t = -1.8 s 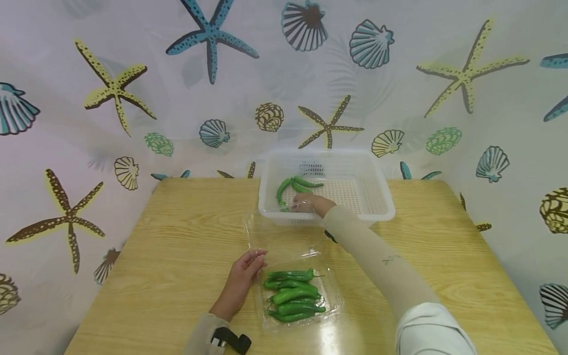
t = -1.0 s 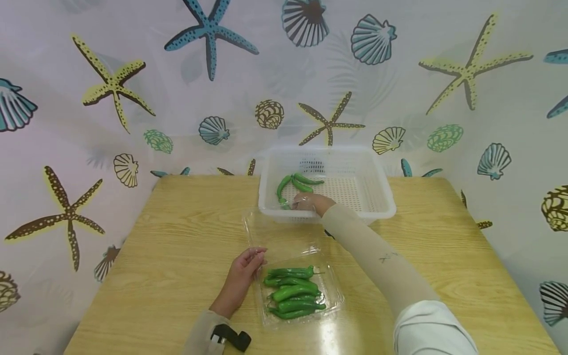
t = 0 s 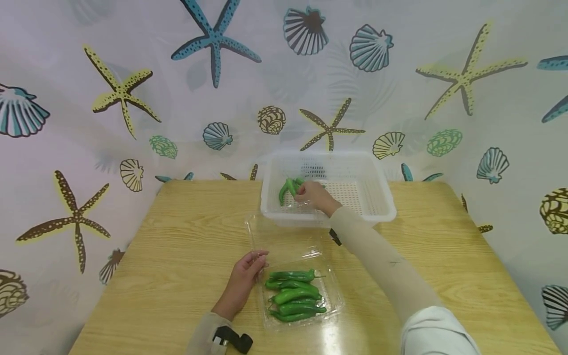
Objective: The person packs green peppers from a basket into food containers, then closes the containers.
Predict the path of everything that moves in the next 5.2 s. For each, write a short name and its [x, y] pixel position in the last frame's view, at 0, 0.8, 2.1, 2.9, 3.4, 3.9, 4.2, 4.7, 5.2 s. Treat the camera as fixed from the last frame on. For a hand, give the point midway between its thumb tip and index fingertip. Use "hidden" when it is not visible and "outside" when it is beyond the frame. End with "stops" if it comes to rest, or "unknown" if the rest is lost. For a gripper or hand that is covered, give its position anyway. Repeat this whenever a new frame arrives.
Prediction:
light green pepper: [298, 188] [309, 180] [304, 242] [310, 269] [309, 278] [313, 287] stops
right hand: [298, 196] [315, 192] [315, 251] [318, 277] [319, 284] [319, 283] [318, 280] [322, 263] [330, 235]

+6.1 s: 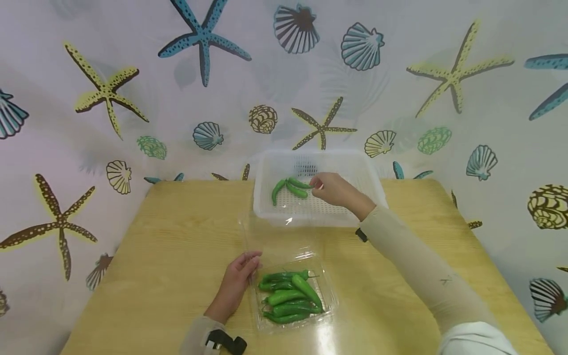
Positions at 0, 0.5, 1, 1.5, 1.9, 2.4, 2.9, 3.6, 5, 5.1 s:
curved green pepper with a thin tip: [296, 191] [296, 191] [296, 191] [296, 191] [293, 190] [294, 192] [296, 187] [296, 177] [304, 265] [304, 268]
right hand: [312, 189] [302, 188] [294, 183] [299, 190] [297, 196] [296, 195] [299, 191] [302, 181] [315, 265] [316, 268]

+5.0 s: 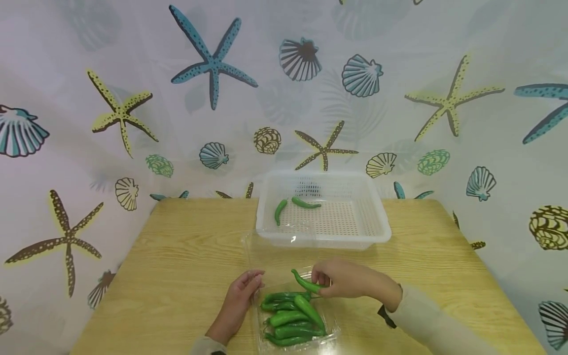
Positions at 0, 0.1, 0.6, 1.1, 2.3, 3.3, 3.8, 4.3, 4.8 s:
curved green pepper with a thin tip: [306, 283] [306, 285] [306, 292] [306, 295] [313, 302] stops
right hand: [318, 283] [318, 285] [314, 293] [310, 296] [310, 212] [302, 192] [299, 191] [299, 200] [307, 206]

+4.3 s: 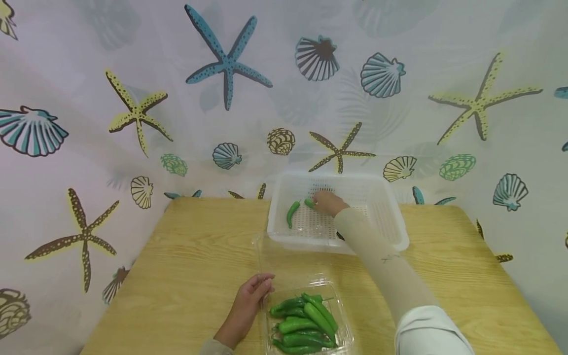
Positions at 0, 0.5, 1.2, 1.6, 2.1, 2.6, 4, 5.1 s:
slender green pepper: [312, 205] [314, 206] [315, 208] [317, 199] [313, 189] [324, 202] [308, 275] [294, 309]
right hand: [312, 203] [320, 209] [325, 216] [323, 206] [322, 198] [334, 211] [326, 280] [311, 312]

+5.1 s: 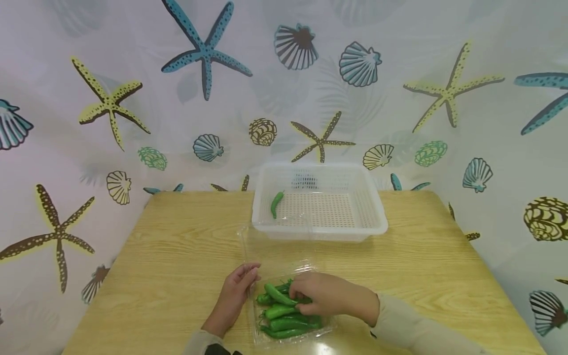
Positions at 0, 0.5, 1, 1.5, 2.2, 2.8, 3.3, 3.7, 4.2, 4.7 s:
right hand: [297, 298] [295, 298] [293, 277] [298, 226] [289, 194] [295, 196] [288, 193] [277, 201] [279, 207] [289, 206]

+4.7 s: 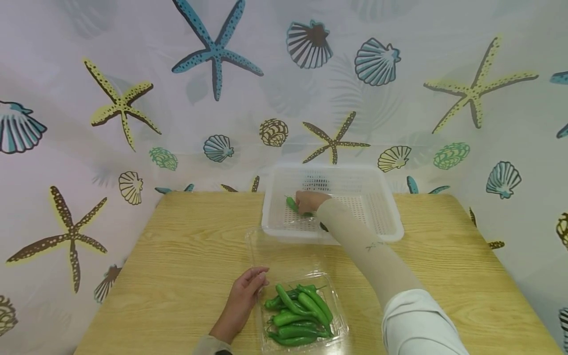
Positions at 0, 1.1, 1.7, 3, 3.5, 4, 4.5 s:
curved green pepper: [295, 206] [296, 191] [304, 194] [290, 300] [286, 329] [285, 336] [287, 342]
right hand: [300, 209] [304, 197] [312, 201] [305, 297] [302, 322] [301, 328] [314, 280]

